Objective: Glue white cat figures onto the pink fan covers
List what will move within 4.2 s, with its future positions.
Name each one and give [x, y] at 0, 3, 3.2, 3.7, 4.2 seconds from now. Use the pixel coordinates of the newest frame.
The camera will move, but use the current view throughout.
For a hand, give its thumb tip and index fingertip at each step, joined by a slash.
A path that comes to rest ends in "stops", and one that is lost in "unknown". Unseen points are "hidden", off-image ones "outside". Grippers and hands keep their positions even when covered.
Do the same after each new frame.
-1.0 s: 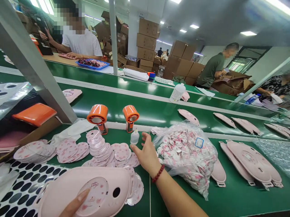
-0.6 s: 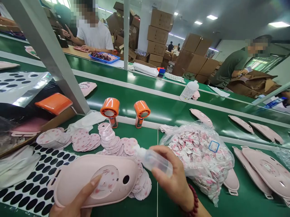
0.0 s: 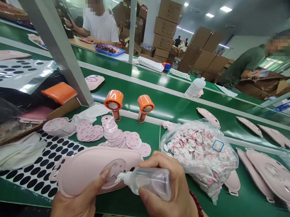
pink oval fan cover: [98, 171] hidden [116, 169] [118, 170] [118, 167]
small clear glue bottle: [149, 182] [149, 128] stops
white cat figure: hidden [130, 167] [125, 169] [124, 173] [128, 172]
right hand: [143, 191]/[141, 179] [131, 174]/[130, 164] [130, 173]/[128, 165] [130, 183]/[127, 168] [135, 176]/[131, 170]

